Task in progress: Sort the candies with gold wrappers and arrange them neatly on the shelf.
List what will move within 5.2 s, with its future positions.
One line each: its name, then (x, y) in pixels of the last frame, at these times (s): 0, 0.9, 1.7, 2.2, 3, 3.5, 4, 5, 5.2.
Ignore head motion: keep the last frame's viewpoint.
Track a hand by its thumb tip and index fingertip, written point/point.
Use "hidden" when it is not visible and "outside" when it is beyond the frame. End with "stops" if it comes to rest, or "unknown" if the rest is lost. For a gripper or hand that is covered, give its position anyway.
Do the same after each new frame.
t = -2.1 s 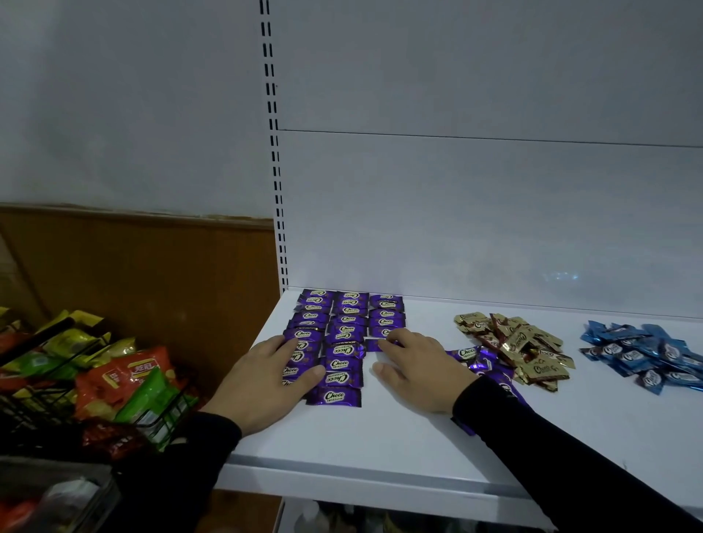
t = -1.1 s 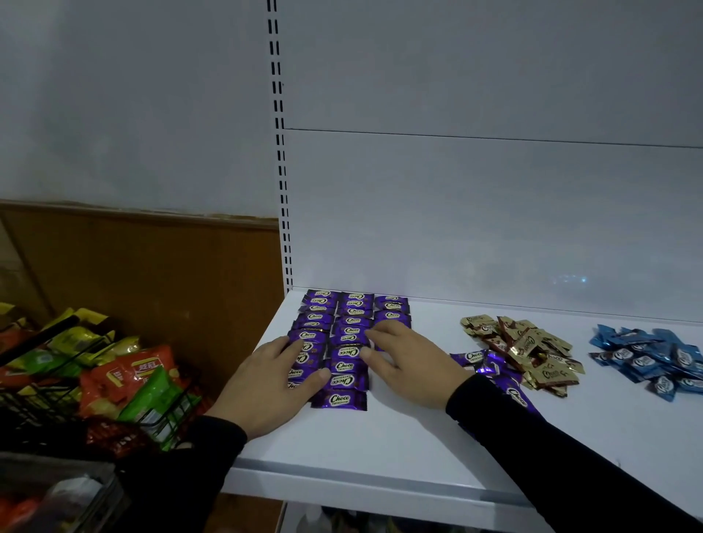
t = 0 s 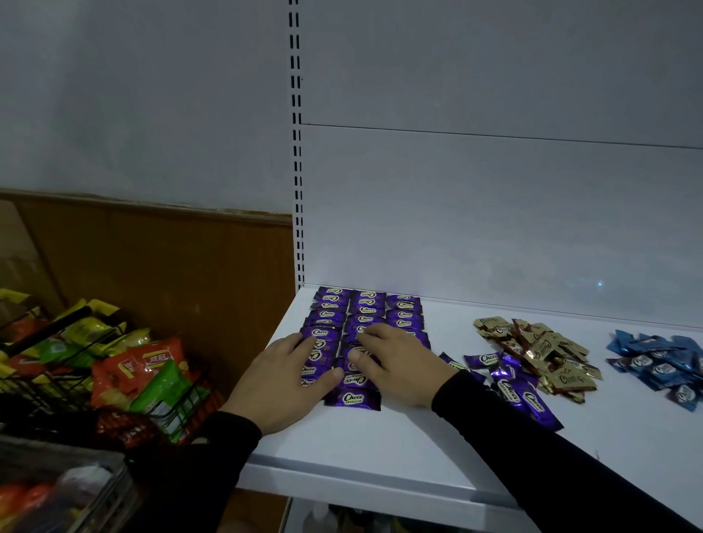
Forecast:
bunch of purple candies: (512, 388) (508, 399) (498, 407) (446, 380) (479, 387) (466, 380) (452, 379) (434, 369) (433, 378)
purple candy bar: (536, 407) (536, 407) (536, 407) (536, 407) (536, 407) (536, 407) (548, 464) hidden hidden
purple candy bar: hidden hidden hidden hidden hidden hidden (482, 381) (462, 389) (464, 405)
purple candy bar: (483, 360) (483, 360) (483, 360) (483, 360) (483, 360) (483, 360) (483, 360) (481, 388) (481, 394)
left hand: (343, 366)/(319, 329) (523, 432)/(487, 370) (487, 424)/(484, 401) (450, 387)/(451, 383) (496, 360)/(483, 364) (474, 360)/(468, 362) (465, 356)/(452, 355) (449, 350)/(437, 348) (458, 349)/(444, 352)
right hand: (350, 351)/(362, 350) (517, 396)/(505, 375) (520, 406)/(515, 389) (487, 410)/(510, 405) (494, 396)/(481, 381) (493, 393)/(488, 382) (503, 446)/(508, 420) (465, 382)/(472, 391) (462, 396)/(462, 397)

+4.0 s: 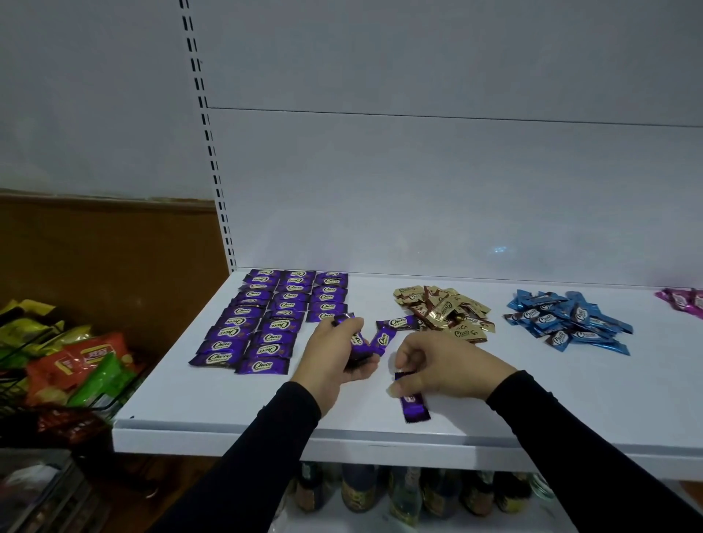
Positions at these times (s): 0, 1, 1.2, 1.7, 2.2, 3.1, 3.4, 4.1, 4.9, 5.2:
bunch of purple candies: (354, 341) (333, 333) (329, 340) (334, 335) (348, 340) (214, 307) (213, 307) (213, 310) (266, 327) (202, 324)
purple candy bar: (381, 341) (371, 350) (368, 364) (378, 354) (375, 340) (237, 290) (236, 290) (236, 291) (321, 320) (314, 355)
purple candy bar: (399, 323) (385, 347) (382, 353) (403, 360) (403, 360) (316, 341) (312, 337) (307, 325) stops
left hand: (364, 319)/(357, 320) (347, 315)/(341, 315) (350, 312)/(344, 317) (357, 329)/(350, 328) (380, 348)/(362, 333) (243, 293)/(223, 288) (245, 293)/(223, 285) (244, 294)/(222, 288) (299, 325)/(289, 316) (229, 306)/(218, 304)
right hand: (388, 393)/(397, 370) (370, 343)/(378, 351) (362, 355)/(366, 356) (386, 339)/(387, 326) (401, 320)/(399, 320) (329, 341)/(328, 347) (314, 349)/(321, 353) (305, 341)/(312, 339) (328, 311)/(320, 320) (318, 348)/(320, 350)

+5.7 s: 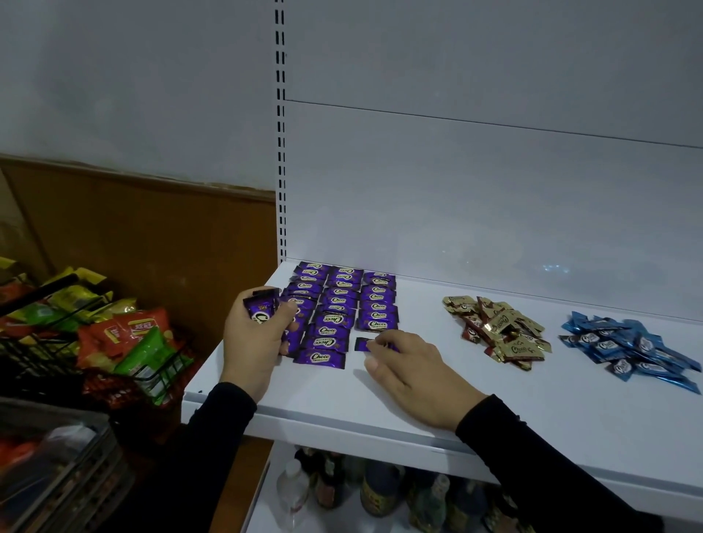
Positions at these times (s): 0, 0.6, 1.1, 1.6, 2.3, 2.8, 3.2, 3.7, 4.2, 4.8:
bunch of purple candies: (261, 309) (263, 310) (321, 321) (341, 334) (266, 312) (265, 314) (297, 325) (335, 345) (258, 321) (261, 323)
purple candy bar: hidden hidden hidden (378, 341) (367, 357) (365, 350) (368, 354) stops
left hand: (288, 295)/(275, 290) (291, 296)/(275, 292) (346, 328)/(343, 313) (367, 338)/(362, 325) (287, 301)/(278, 297) (288, 307)/(282, 302) (316, 325)/(313, 310) (360, 350)/(361, 333) (280, 316)/(278, 312) (282, 318)/(280, 312)
right hand: (367, 357)/(364, 355) (363, 352)/(361, 347) (375, 327)/(365, 330) (383, 331)/(384, 334) (370, 371)/(369, 363) (367, 366)/(363, 364) (372, 350)/(366, 344) (364, 349)/(362, 352) (370, 370)/(366, 364) (366, 380)/(366, 373)

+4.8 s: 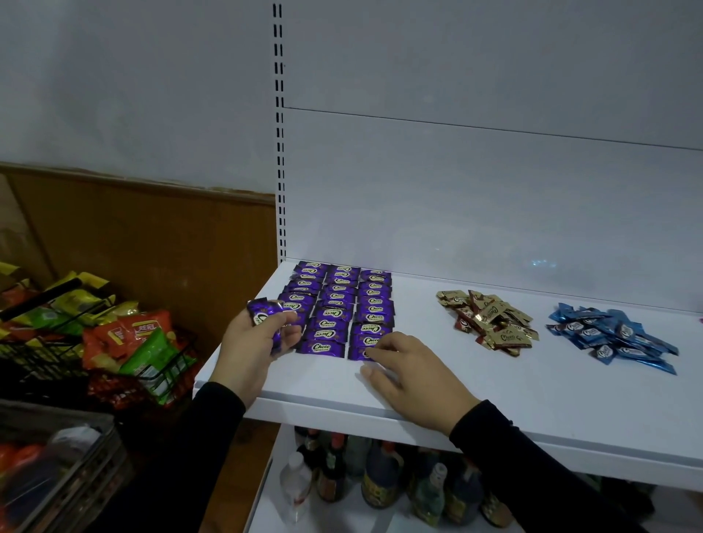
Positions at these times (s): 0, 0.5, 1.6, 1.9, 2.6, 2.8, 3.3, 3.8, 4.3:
bunch of purple candies: (266, 316) (294, 330) (187, 338) (190, 340) (215, 345) (248, 349) (262, 345) hidden hidden
purple candy bar: hidden (317, 332) (258, 362) (254, 354) (266, 352) stops
purple candy bar: hidden hidden hidden hidden hidden (270, 344) (306, 338) (313, 370) (310, 363)
left hand: (286, 311)/(283, 306) (314, 328)/(312, 318) (211, 334)/(217, 319) (215, 335)/(221, 320) (236, 341)/(242, 333) (269, 341)/(274, 334) (289, 337)/(297, 333) (248, 326)/(252, 332) (249, 325)/(255, 333)
right hand: (365, 366)/(365, 362) (354, 339)/(350, 331) (251, 382)/(266, 369) (244, 379)/(260, 362) (270, 353)/(271, 339) (280, 343)/(277, 338) (307, 336)/(310, 327) (318, 373)/(309, 365) (302, 385)/(312, 371)

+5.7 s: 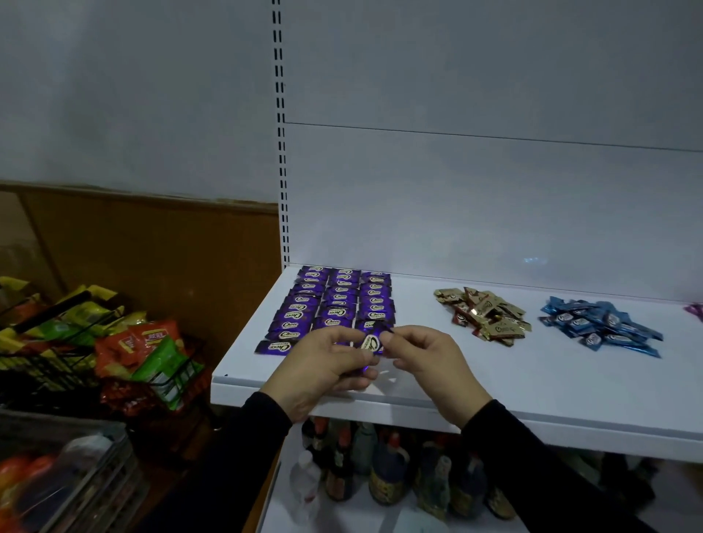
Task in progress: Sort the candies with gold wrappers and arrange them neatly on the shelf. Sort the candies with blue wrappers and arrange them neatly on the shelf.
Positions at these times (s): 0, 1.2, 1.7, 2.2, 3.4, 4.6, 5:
purple candy bar: (371, 343) (364, 364) (364, 362) (365, 360) hidden (380, 361) (380, 361)
pile of gold candies: (484, 312) (484, 312) (484, 312) (484, 312) (490, 314) (534, 347) (543, 351)
left hand: (375, 353)/(369, 339) (328, 364)/(306, 320) (328, 364)/(306, 323) (328, 362)/(306, 323) (496, 311)/(465, 280) (530, 340)/(532, 320) (538, 324)/(533, 307)
right hand: (382, 334)/(377, 342) (368, 381)/(366, 367) (364, 380)/(366, 364) (365, 379)/(367, 360) (502, 299)/(499, 286) (541, 323)/(527, 312) (547, 316)/(534, 299)

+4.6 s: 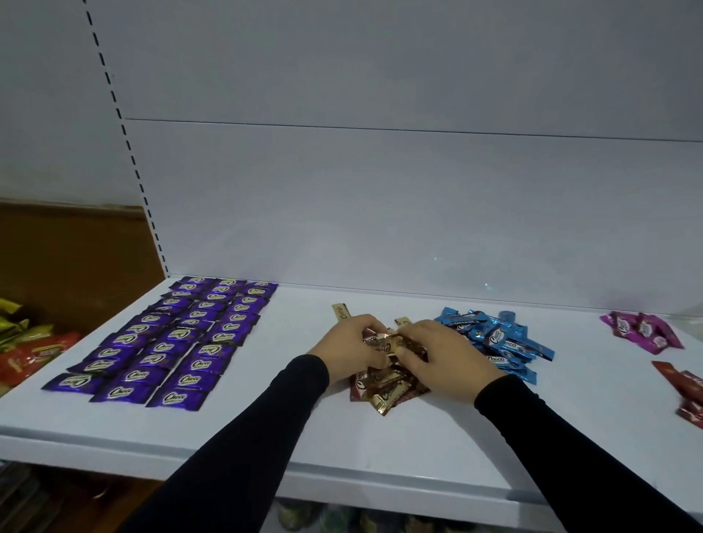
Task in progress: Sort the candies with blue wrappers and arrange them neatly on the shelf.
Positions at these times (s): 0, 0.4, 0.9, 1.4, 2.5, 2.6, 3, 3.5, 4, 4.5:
handful of gold candies: hidden (388, 330) (383, 319) (386, 316) (281, 292) (276, 290) (238, 265) (224, 258) (249, 268) (251, 270)
gold candy bar: (342, 313) (342, 313) (342, 313) (342, 313) (338, 305) (328, 307) (319, 304) (309, 299) (313, 298) (321, 285)
left hand: (385, 364)/(390, 340) (396, 345)/(391, 326) (394, 335)/(387, 306) (399, 327)/(397, 307) (285, 278)/(277, 277) (278, 274)/(268, 273) (237, 247)/(229, 247) (221, 242)/(210, 244) (249, 254)/(245, 251) (253, 256)/(248, 254)
right hand: (396, 345)/(394, 330) (404, 337)/(401, 315) (403, 313)/(400, 298) (412, 316)/(403, 300) (337, 310)/(360, 322) (335, 313)/(348, 318) (334, 298)/(333, 297) (323, 310)/(323, 315) (327, 306)/(337, 300) (336, 293)/(339, 296)

